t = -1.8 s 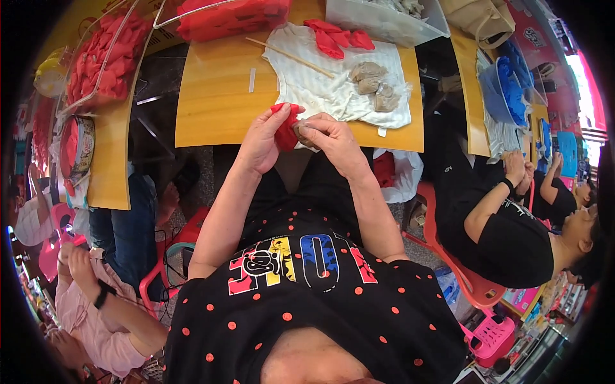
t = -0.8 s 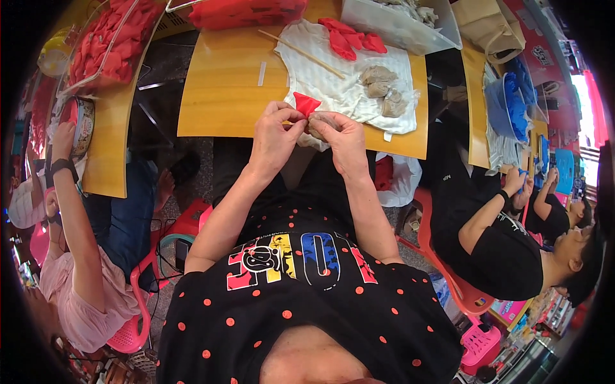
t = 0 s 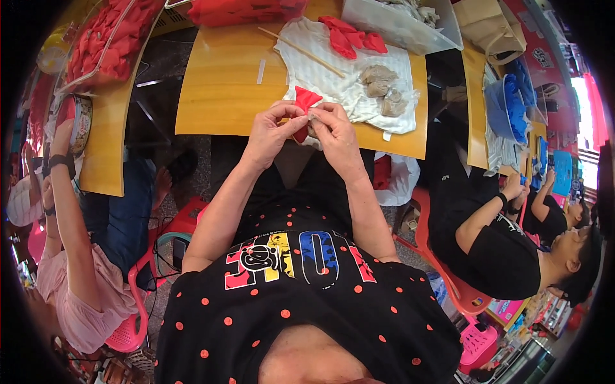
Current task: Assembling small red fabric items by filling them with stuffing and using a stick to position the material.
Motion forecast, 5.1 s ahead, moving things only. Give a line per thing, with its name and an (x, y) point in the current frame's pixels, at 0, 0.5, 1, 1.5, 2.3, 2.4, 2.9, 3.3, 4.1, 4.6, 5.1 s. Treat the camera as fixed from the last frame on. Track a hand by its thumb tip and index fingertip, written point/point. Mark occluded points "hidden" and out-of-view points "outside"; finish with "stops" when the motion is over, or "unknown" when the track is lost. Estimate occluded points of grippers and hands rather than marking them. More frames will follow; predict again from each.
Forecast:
red fabric pouch: (305, 108) (307, 108) (308, 109) (301, 108) (300, 113) (301, 114) (301, 109) (301, 119) (299, 118) stops
left hand: (303, 117)/(305, 117) (302, 108)/(309, 103) (307, 116)/(302, 91) (303, 112)/(303, 99) (299, 110)/(303, 102) (299, 110)/(303, 103) (303, 112)/(308, 111) (299, 112)/(306, 112) (303, 112)/(301, 102) (287, 103)/(293, 100) (298, 112)/(301, 104)

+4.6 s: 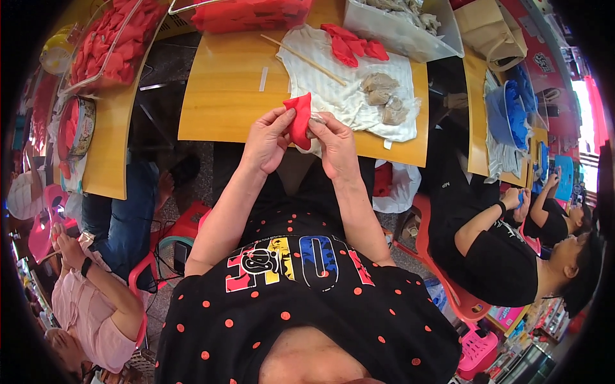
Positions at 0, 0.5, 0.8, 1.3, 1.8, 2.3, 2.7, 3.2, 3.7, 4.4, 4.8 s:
red fabric pouch: (301, 121) (298, 123) (296, 122) (289, 114) (279, 107) (261, 103) (260, 121) (267, 130) (265, 133) (258, 117) (256, 101)
grey-beige stuffing wad: (315, 123) (313, 127) (305, 130) (305, 128) (302, 103) (269, 103) (270, 114) hidden hidden (275, 119) (272, 96)
left hand: (288, 111)/(295, 107) (299, 119)/(303, 112) (295, 116)/(299, 110) (294, 118)/(297, 113) (239, 115)/(246, 106) (224, 138)/(229, 132) (248, 116)/(256, 108) (256, 121)/(266, 111) (255, 122)/(260, 118) (236, 115)/(247, 110) (208, 132)/(214, 124)
right hand: (311, 124)/(308, 116) (312, 123)/(315, 120) (311, 127)/(311, 121) (300, 137)/(302, 122) (296, 129)/(298, 83) (281, 106)/(275, 91) (272, 127)/(269, 108) (276, 132)/(275, 126) (274, 134)/(277, 129) (275, 132)/(276, 117) (276, 108)/(274, 99)

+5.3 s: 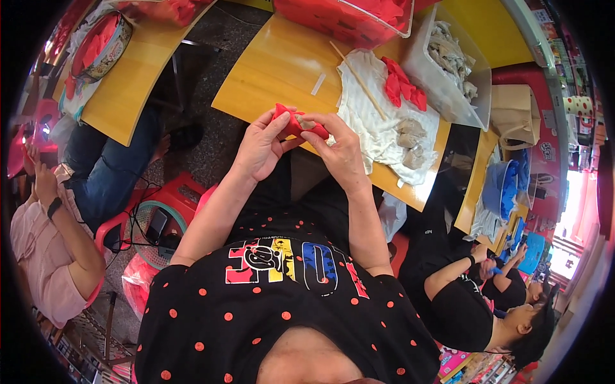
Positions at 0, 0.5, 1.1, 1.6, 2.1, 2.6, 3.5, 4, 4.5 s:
red fabric pouch: (293, 124) (292, 131) (299, 147) (293, 150) (299, 150) (301, 144) (294, 178) (302, 180) (298, 155)
left hand: (283, 114)/(293, 109) (289, 122)/(296, 118) (299, 136)/(304, 135) (294, 126)/(300, 126) (292, 132)/(299, 128) (299, 143)/(305, 136) (309, 156)/(310, 171) (312, 157)/(312, 169) (297, 131)/(305, 135)
right hand: (310, 130)/(312, 116) (304, 144)/(307, 136) (307, 166)/(314, 158) (304, 167)/(304, 153) (304, 162)/(310, 153) (307, 150)/(307, 150) (322, 178)/(316, 173) (315, 206)/(319, 201) (302, 178)/(315, 158)

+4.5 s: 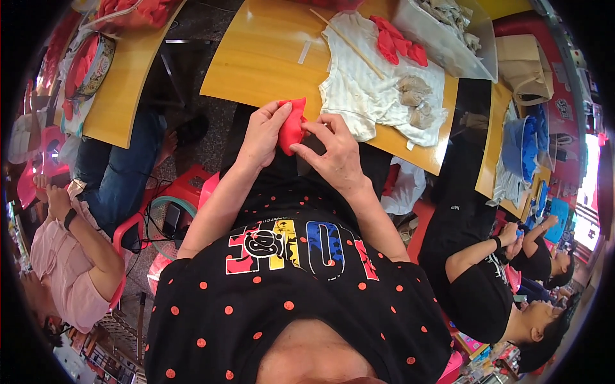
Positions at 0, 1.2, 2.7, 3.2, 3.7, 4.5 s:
red fabric pouch: (291, 126) (313, 67) (307, 76) (276, 96) (282, 104) (290, 77)
left hand: (287, 102)/(297, 105) (217, 124)/(225, 122) (250, 112)/(259, 106) (264, 110)/(266, 99) (271, 108)/(271, 97) (249, 107)/(254, 97)
right hand: (297, 148)/(309, 126) (322, 69)/(329, 63) (309, 74)/(320, 79) (289, 102)/(300, 91) (291, 115)/(299, 104) (292, 70)/(297, 67)

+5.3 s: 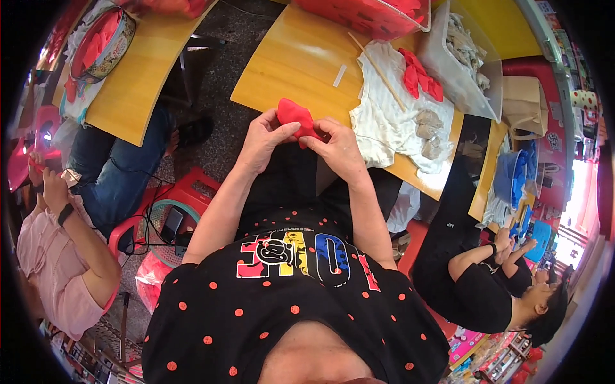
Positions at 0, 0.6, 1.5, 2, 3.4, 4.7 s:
red fabric pouch: (297, 119) (315, 149) (336, 200) (347, 198) (332, 190) (338, 197)
left hand: (296, 121)/(296, 113) (302, 140)/(306, 133) (331, 197)/(330, 195) (339, 199)/(341, 189) (336, 191)/(338, 181) (328, 194)/(331, 185)
right hand: (306, 138)/(310, 128) (327, 165)/(328, 156) (336, 216)/(337, 202) (362, 192)/(357, 184) (351, 198)/(354, 191) (345, 209)/(349, 195)

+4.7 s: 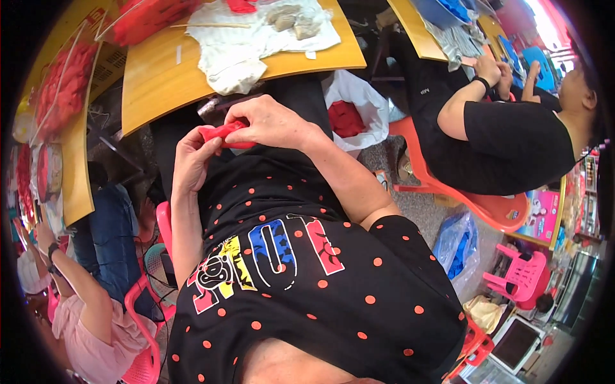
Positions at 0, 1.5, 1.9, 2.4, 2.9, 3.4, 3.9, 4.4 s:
red fabric pouch: (240, 4) (240, 4) (240, 2) (187, 102) (180, 122) (157, 124) (181, 123) (190, 120)
wooden stick: (209, 26) (209, 26) (209, 26) (209, 26) (209, 26) (206, 22) (168, 87) (200, 68)
left hand: (218, 139)/(219, 130) (216, 134)/(221, 130) (204, 129)/(211, 123) (174, 113)/(183, 103) (169, 121)/(171, 113) (144, 126)/(150, 117) (172, 115)/(180, 110) (173, 116)/(182, 111)
right hand: (233, 136)/(234, 124) (297, 11)/(298, 6) (245, 9)/(251, 1) (203, 88)/(202, 93) (195, 114)/(203, 113) (232, 21)/(233, 17) (196, 119)/(198, 110) (213, 108)/(215, 116)

